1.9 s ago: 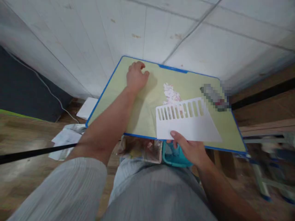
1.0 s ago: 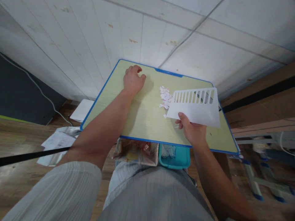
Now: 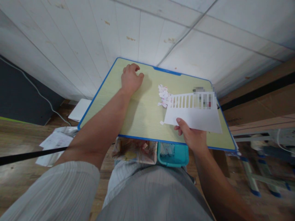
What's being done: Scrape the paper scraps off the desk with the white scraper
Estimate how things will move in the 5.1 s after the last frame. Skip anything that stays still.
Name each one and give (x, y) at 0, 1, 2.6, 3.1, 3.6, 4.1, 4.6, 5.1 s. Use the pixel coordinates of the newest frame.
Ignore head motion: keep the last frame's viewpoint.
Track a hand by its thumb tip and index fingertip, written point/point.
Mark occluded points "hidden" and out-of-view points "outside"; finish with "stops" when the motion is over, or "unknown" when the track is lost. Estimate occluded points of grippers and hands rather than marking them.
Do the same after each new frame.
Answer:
white slotted plastic scraper: (193, 112) (199, 117) (180, 123) (192, 121) (192, 110) (197, 126) (200, 125) (211, 123)
left hand: (140, 76)/(141, 69) (140, 77)/(140, 72) (147, 74)/(141, 75) (141, 76)/(142, 72) (140, 76)/(140, 73) (146, 73)/(140, 75) (142, 78)/(142, 71) (142, 86)/(139, 80)
right hand: (176, 118)/(178, 127) (178, 121)/(179, 131) (165, 132)/(165, 143) (176, 127)/(177, 136) (175, 116)/(178, 124) (183, 132)/(187, 143) (185, 131)/(187, 142) (195, 126)/(195, 134)

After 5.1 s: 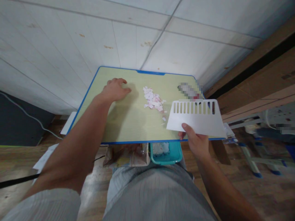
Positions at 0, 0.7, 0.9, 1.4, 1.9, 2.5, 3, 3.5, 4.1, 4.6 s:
white slotted plastic scraper: (195, 117) (185, 113) (183, 113) (190, 118) (189, 120) (189, 118) (162, 119) (177, 114) (187, 102) (172, 114)
left hand: (128, 91)/(125, 85) (125, 92)/(122, 87) (124, 91)/(120, 86) (121, 91)/(118, 87) stops
right hand: (181, 122)/(183, 130) (169, 119)/(172, 128) (167, 121)/(171, 130) (176, 125)/(182, 133) (176, 127)/(182, 134) (174, 125)/(180, 133) (150, 129)/(155, 140) (164, 122)/(167, 129) (171, 108)/(175, 115) (158, 124)/(163, 132)

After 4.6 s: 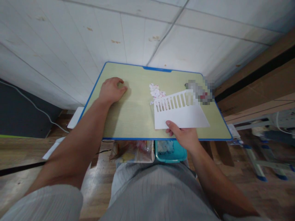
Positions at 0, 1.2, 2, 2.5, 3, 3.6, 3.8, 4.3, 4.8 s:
white slotted plastic scraper: (178, 112) (167, 117) (174, 115) (173, 116) (174, 118) (171, 120) (172, 119) (201, 106) (183, 90)
right hand: (164, 121)/(168, 130) (154, 128)/(158, 139) (159, 124)/(162, 134) (159, 126)/(162, 136) (159, 128)/(163, 139) (156, 130)/(161, 140) (158, 130)/(161, 141) (186, 112)/(188, 116) (177, 99)/(177, 104)

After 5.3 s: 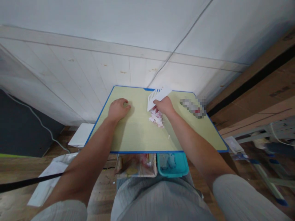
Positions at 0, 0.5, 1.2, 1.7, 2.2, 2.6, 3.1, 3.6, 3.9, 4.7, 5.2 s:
white slotted plastic scraper: (158, 97) (157, 104) (165, 118) (188, 117) (194, 118) (190, 117) (197, 120) (201, 127) (200, 130) (199, 120) (207, 127)
pile of white and pink paper scraps: (156, 117) (157, 123) (161, 118) (164, 115) stops
left hand: (129, 105)/(128, 103) (128, 106)/(127, 103) (128, 105)/(127, 103) (127, 104)/(126, 103) (128, 104)/(127, 101) (129, 101)/(128, 100) (130, 98)/(127, 96) (131, 97)/(129, 95) (132, 97)/(131, 95) (135, 98)/(134, 96) (134, 98)/(133, 96)
right hand: (155, 103)/(153, 106) (155, 112)/(153, 116) (164, 126)/(163, 128) (180, 124)/(182, 129) (182, 124)/(182, 125) (178, 125)/(179, 129) (184, 127)/(186, 134) (188, 134)/(192, 144) (187, 137)/(192, 146) (185, 127)/(187, 133) (191, 132)/(194, 141)

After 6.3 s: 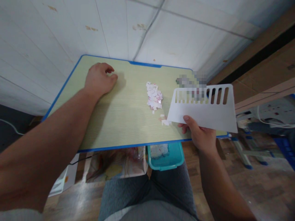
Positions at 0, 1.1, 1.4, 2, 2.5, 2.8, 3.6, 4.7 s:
white slotted plastic scraper: (204, 108) (208, 115) (204, 109) (205, 116) (199, 119) (198, 117) (205, 110) (180, 114)
right hand: (183, 115)/(183, 126) (190, 124)/(194, 129) (184, 118)/(186, 130) (187, 125)/(188, 135) (184, 129)/(186, 137) (182, 128)/(185, 138) (186, 116)/(189, 124) (163, 126)/(167, 136)

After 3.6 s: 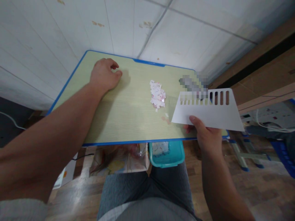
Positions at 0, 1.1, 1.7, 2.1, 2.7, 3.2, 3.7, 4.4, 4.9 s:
white slotted plastic scraper: (207, 109) (183, 113) (197, 108) (191, 109) (176, 115) (168, 116) (201, 113) (199, 101) (205, 96)
left hand: (119, 72)/(119, 69) (120, 73)/(120, 69) (119, 72)/(120, 70) (119, 73)/(120, 70) (120, 73)/(120, 69) (125, 74)/(122, 69) (123, 72)/(120, 68) (113, 68)/(112, 64) (114, 67)/(113, 63)
right hand: (188, 115)/(191, 123) (166, 123)/(169, 133) (178, 115)/(179, 124) (173, 118)/(174, 129) (158, 127)/(162, 139) (153, 128)/(158, 138) (183, 119)/(186, 120) (180, 109)/(180, 117) (185, 104)/(186, 105)

